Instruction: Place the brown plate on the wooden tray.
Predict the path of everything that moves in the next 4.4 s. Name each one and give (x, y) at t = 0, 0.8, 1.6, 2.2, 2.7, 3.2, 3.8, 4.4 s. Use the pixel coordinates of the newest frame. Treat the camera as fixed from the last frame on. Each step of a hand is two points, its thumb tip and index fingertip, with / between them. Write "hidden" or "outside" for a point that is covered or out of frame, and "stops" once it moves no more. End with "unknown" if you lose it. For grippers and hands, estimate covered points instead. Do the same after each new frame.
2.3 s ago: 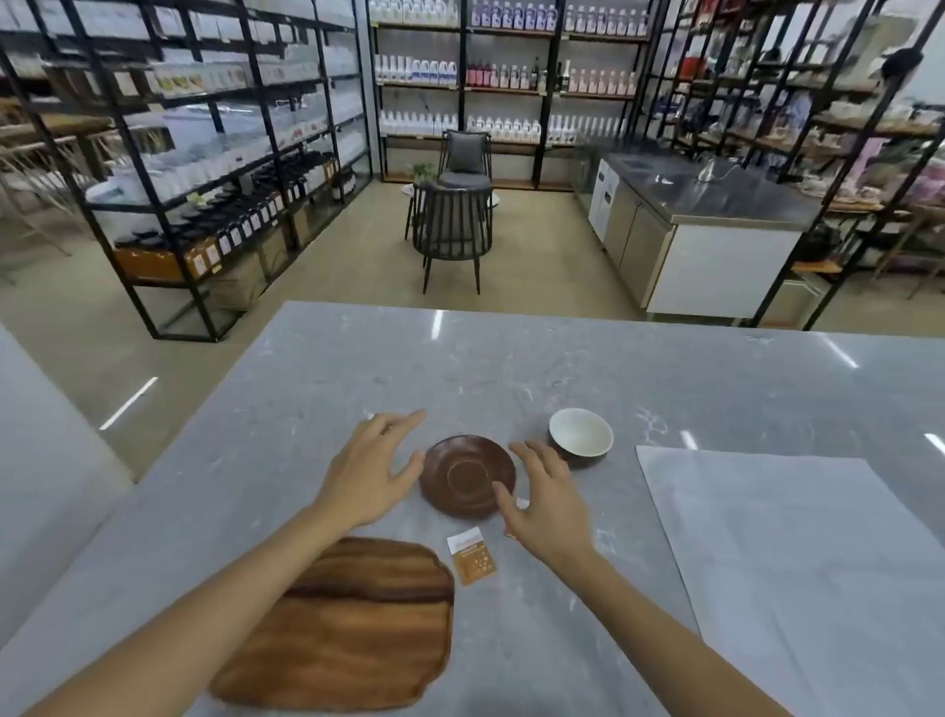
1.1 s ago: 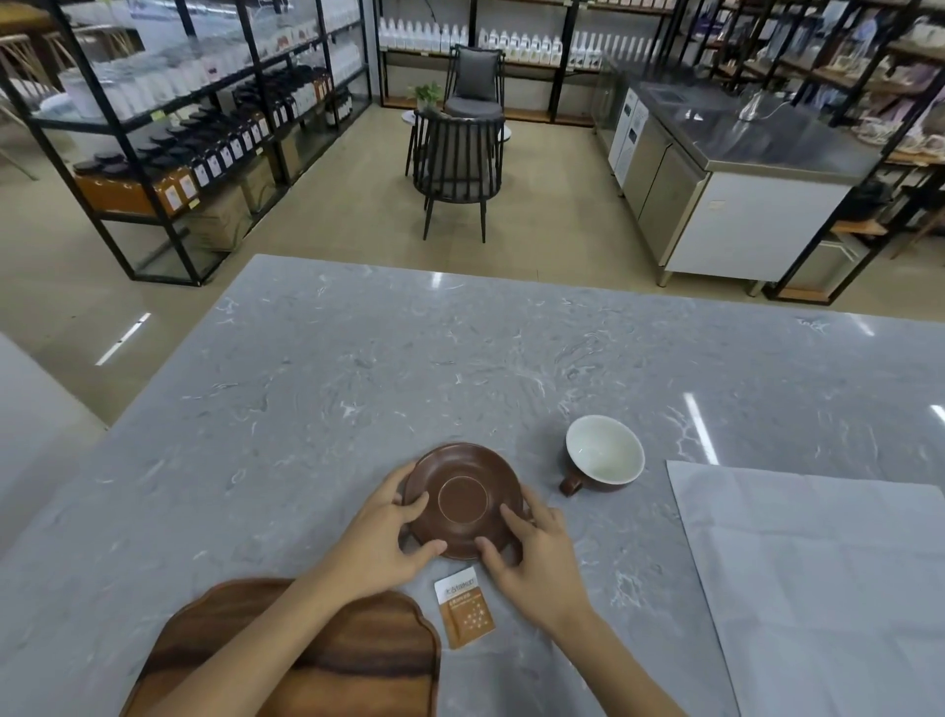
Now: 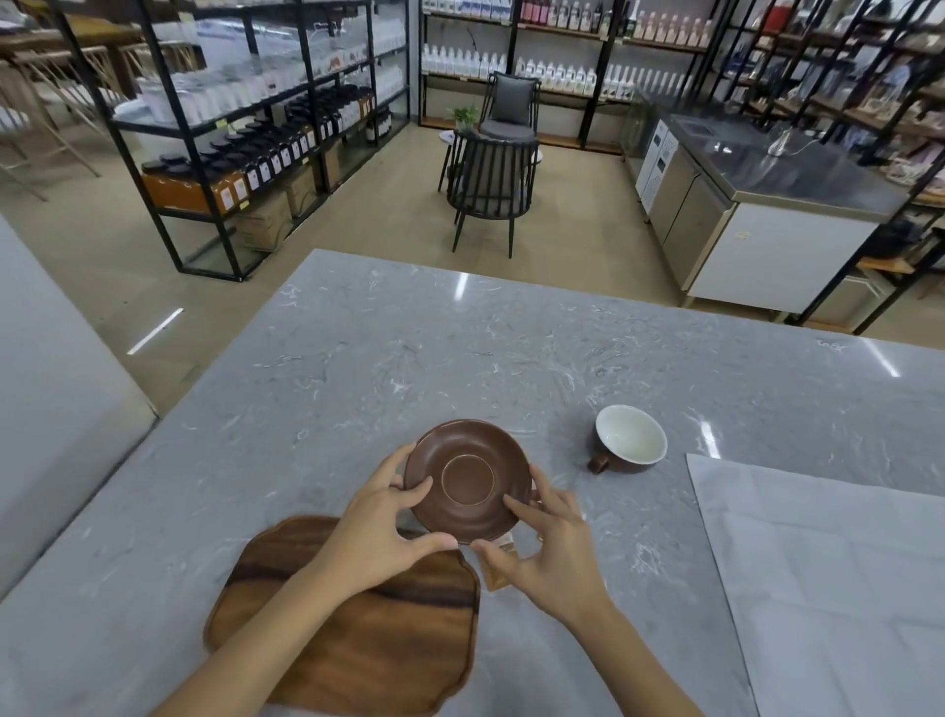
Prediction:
brown plate: (468, 479) (374, 587) (377, 602) (376, 597) (377, 596) (376, 596) (375, 597) (366, 610)
left hand: (464, 542)/(435, 474) (324, 695)/(331, 575) (320, 699)/(316, 581) (318, 692)/(307, 567) (324, 686)/(307, 568) (314, 693)/(307, 573) (310, 705)/(314, 581) (431, 503)/(437, 471)
right hand: (473, 556)/(501, 507) (350, 696)/(397, 618) (338, 707)/(413, 622) (339, 697)/(412, 610) (342, 697)/(414, 613) (339, 697)/(411, 612) (343, 698)/(406, 612) (556, 565)/(549, 551)

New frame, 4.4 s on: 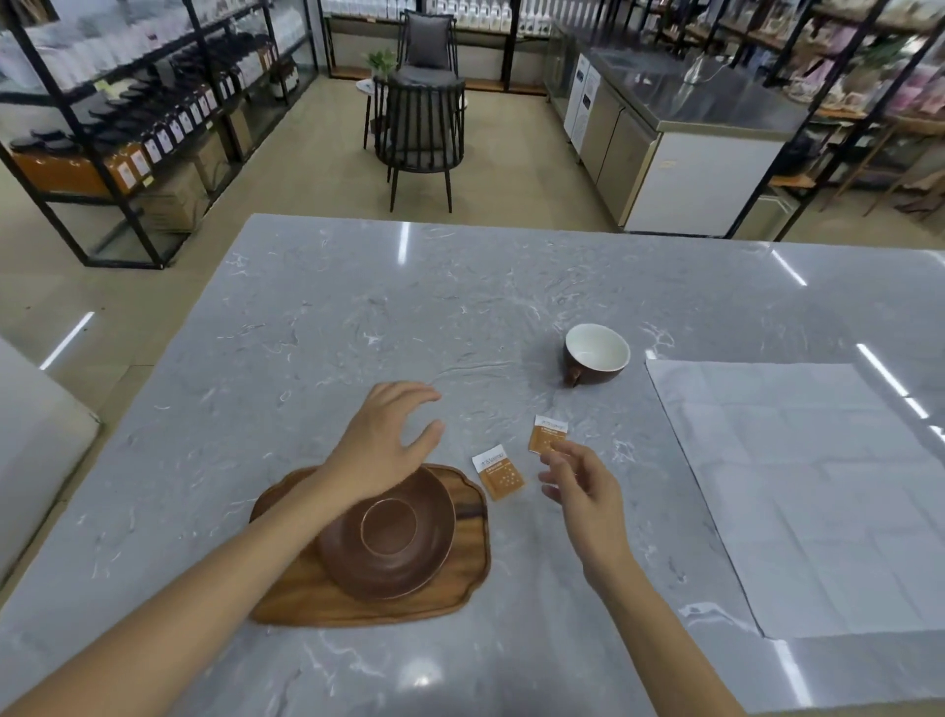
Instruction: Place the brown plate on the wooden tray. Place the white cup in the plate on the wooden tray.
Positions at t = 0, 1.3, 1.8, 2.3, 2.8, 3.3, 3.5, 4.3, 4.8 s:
white cup with brown exterior: (595, 353) (601, 346) (594, 347) (555, 378) (450, 468) (402, 497) (395, 507) (383, 514) (387, 510)
left hand: (438, 424)/(437, 398) (570, 363)/(584, 329) (569, 371)/(575, 322) (531, 405)/(528, 347) (434, 506)/(423, 423) (386, 537)/(373, 453) (377, 552)/(366, 468) (367, 565)/(353, 475) (367, 558)/(352, 473)
right hand: (556, 459)/(549, 449) (576, 373)/(558, 373) (572, 384)/(553, 388) (539, 421)/(519, 434) (443, 529)/(413, 558) (401, 562)/(370, 584) (398, 569)/(367, 593) (400, 545)/(423, 486) (384, 558)/(416, 483)

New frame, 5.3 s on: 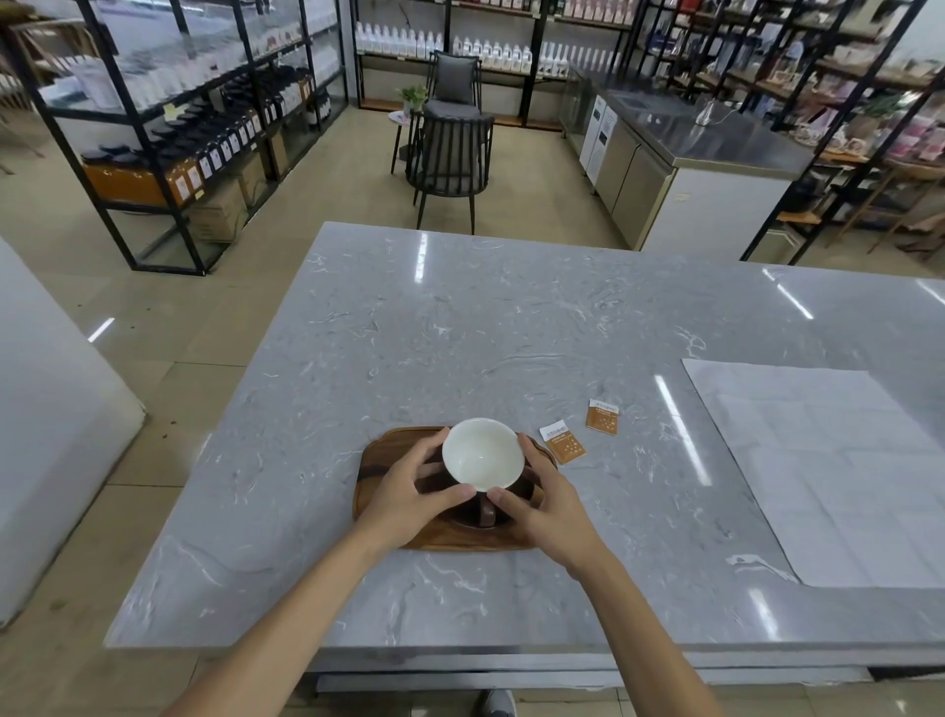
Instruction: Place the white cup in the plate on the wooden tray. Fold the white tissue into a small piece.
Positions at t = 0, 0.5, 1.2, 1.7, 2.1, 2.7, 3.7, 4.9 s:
white tissue: (827, 461) (827, 461) (827, 461) (827, 461) (827, 461) (817, 486) (894, 416) (765, 446)
left hand: (476, 492)/(456, 429) (477, 493)/(457, 431) (507, 471)/(501, 423) (716, 553)/(717, 525) (879, 624)/(839, 560) (862, 617)/(861, 609) outside (735, 341)/(738, 336)
right hand: (491, 491)/(510, 434) (491, 492)/(510, 436) (576, 523)/(583, 487) (776, 572)/(765, 551) (883, 614)/(874, 576) outside outside outside

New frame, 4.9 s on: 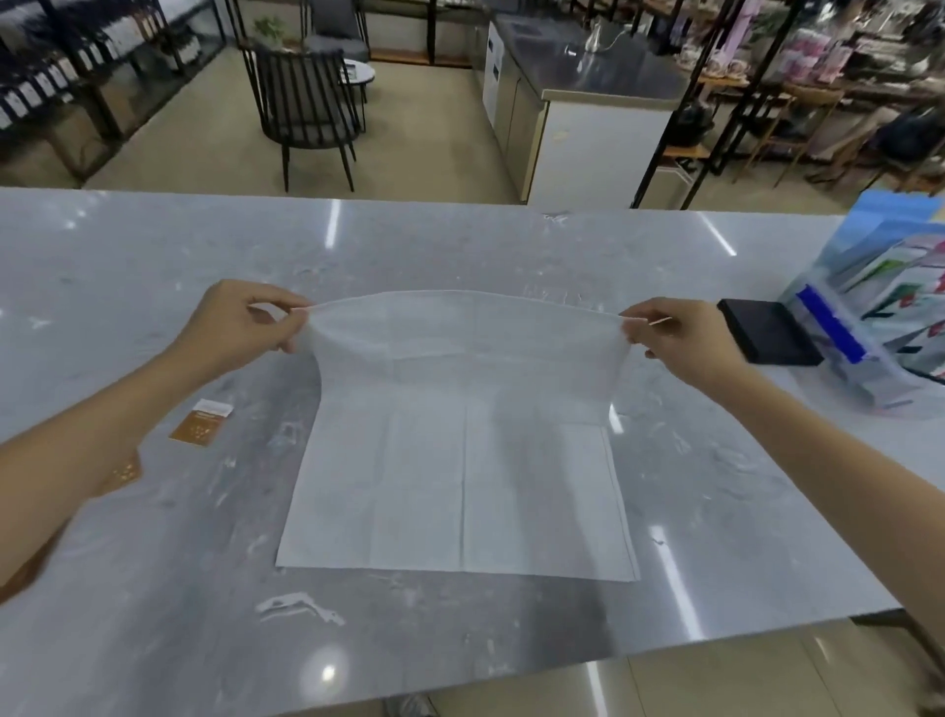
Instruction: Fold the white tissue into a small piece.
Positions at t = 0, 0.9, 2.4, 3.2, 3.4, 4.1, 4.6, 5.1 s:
white tissue: (465, 429) (461, 486) (458, 487) (462, 551) (458, 555) (462, 596) (458, 524) (455, 513)
left hand: (298, 319)/(305, 312) (271, 585)/(283, 567) (256, 501)/(261, 503) (143, 511)/(148, 529) (110, 524)/(129, 506) (126, 567)/(163, 525) (300, 455)/(300, 457) (306, 440)/(291, 434)
right hand: (631, 325)/(627, 323) (629, 585)/(622, 572) (669, 527)/(669, 512) (787, 557)/(758, 517) (810, 575)/(772, 532) (792, 563)/(762, 534) (617, 452)/(619, 450) (585, 436)/(590, 430)

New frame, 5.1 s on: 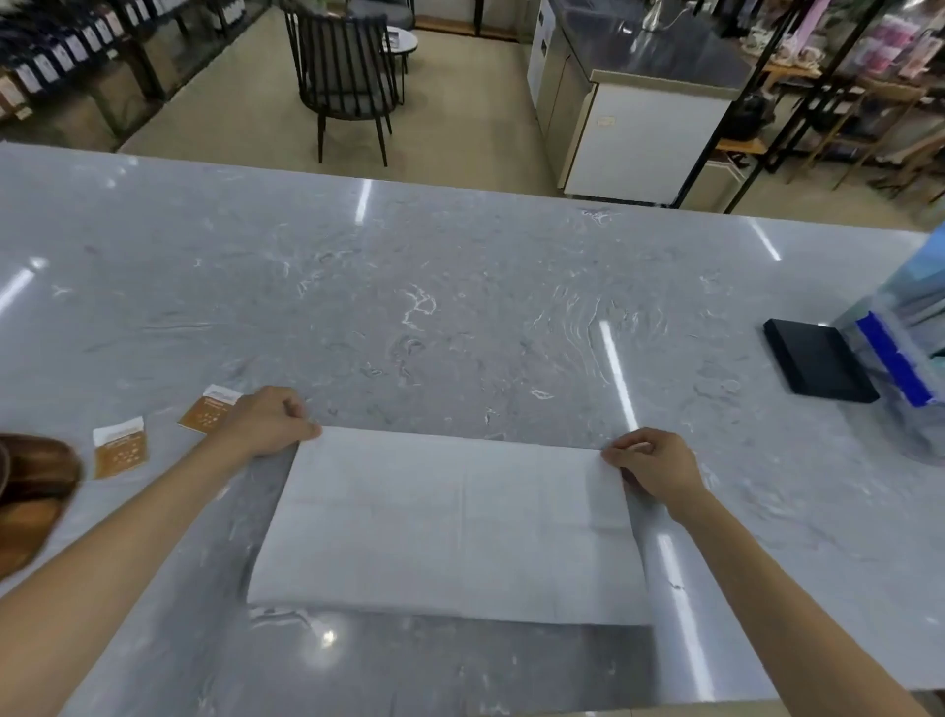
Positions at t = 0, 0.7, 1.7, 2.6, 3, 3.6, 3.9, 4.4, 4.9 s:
white tissue: (461, 523) (459, 521) (459, 521) (453, 539) (453, 537) (520, 421) (500, 391) (491, 443) (490, 450)
left hand: (314, 436)/(299, 428) (399, 519)/(406, 473) (352, 527)/(327, 468) (601, 462)/(621, 463) (602, 456)/(606, 455) (515, 271)/(521, 270) (467, 244)/(474, 243) (426, 408)/(438, 405) (403, 494)/(416, 493)
right hand: (606, 458)/(612, 453) (414, 522)/(422, 475) (587, 559)/(623, 514) (627, 599)/(656, 614) (635, 601)/(642, 604) (639, 310)/(640, 308) (607, 271)/(606, 271) (583, 426)/(579, 413) (564, 537)/(554, 526)

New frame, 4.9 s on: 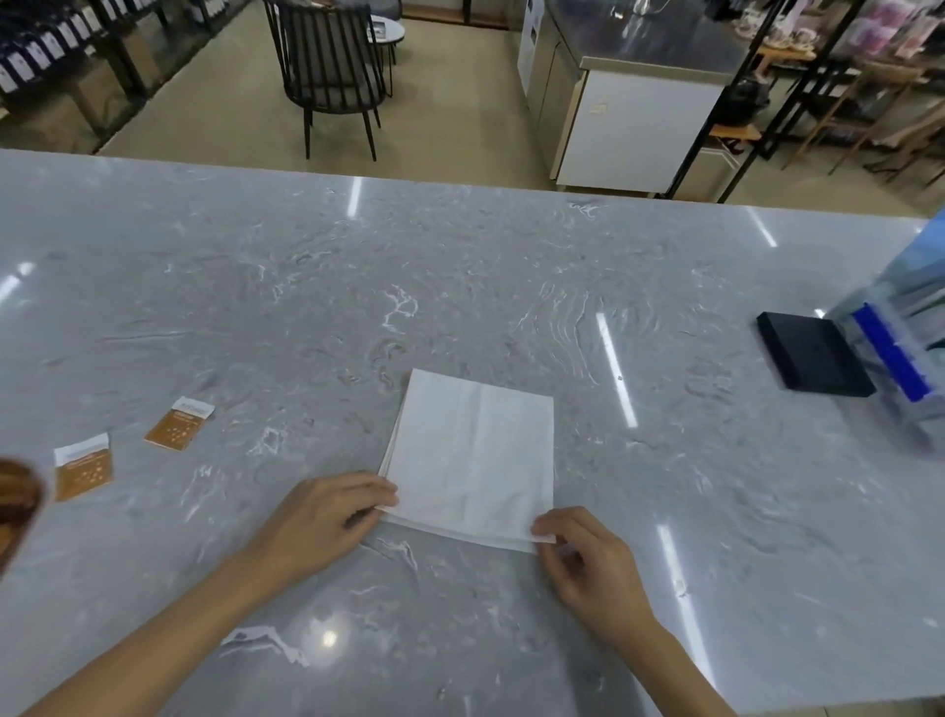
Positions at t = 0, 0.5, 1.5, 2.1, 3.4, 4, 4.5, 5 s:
white tissue: (472, 458) (469, 460) (468, 465) (468, 465) (494, 406) (488, 309) (459, 489) (462, 468)
left hand: (378, 510)/(393, 508) (368, 521)/(389, 513) (449, 401)/(436, 358) (550, 421)/(567, 390) (457, 313)/(469, 307) (405, 258)/(409, 253) (362, 552)/(375, 543) (382, 443)/(386, 430)
right hand: (550, 549)/(538, 538) (546, 566)/(533, 550) (536, 443)/(562, 404) (545, 560)/(566, 521) (592, 415)/(589, 415) (593, 286)/(589, 284) (557, 573)/(548, 565) (541, 446)/(550, 421)

